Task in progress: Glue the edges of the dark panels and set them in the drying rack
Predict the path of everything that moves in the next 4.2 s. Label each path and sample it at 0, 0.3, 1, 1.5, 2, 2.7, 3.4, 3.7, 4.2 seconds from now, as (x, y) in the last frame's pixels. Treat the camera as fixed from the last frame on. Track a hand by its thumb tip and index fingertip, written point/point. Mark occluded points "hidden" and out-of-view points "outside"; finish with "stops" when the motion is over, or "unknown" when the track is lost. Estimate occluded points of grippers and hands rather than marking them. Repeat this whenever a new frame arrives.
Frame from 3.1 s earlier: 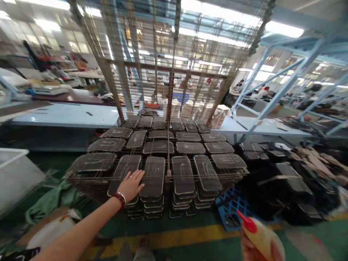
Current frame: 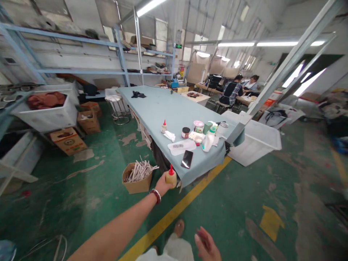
yellow glue bottle with red nozzle: (171, 178) (179, 152) stops
dull beige glue bottle: (164, 128) (164, 128) (164, 128) (166, 125) (171, 119) (168, 113) (161, 121) (160, 124) (165, 128)
red nozzle cap: (164, 123) (164, 123) (164, 123) (167, 120) (175, 114) (174, 104) (173, 126) (172, 130) (173, 130)
left hand: (175, 185)/(172, 173) (182, 155)/(179, 149) (165, 134)/(161, 131) (169, 125)/(165, 123) (171, 118)/(171, 118) (171, 109)/(174, 114) (163, 123)/(164, 120) (164, 126)/(162, 123) (168, 129)/(164, 125)
right hand: (197, 232)/(198, 228) (211, 173)/(212, 177) (195, 118)/(196, 118) (169, 118)/(171, 121) (171, 115)/(174, 118) (172, 105)/(173, 109) (170, 126)/(172, 127) (171, 130)/(173, 130) (206, 134)/(212, 137)

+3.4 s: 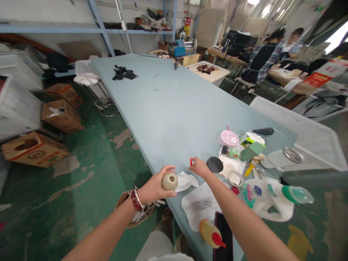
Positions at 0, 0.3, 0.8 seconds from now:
dull beige glue bottle: (170, 182) (166, 166) (174, 159)
left hand: (177, 195)/(175, 169) (174, 172)/(169, 158) (180, 164)/(172, 150)
right hand: (187, 162)/(189, 161) (187, 164)/(190, 161) (288, 216)/(301, 222)

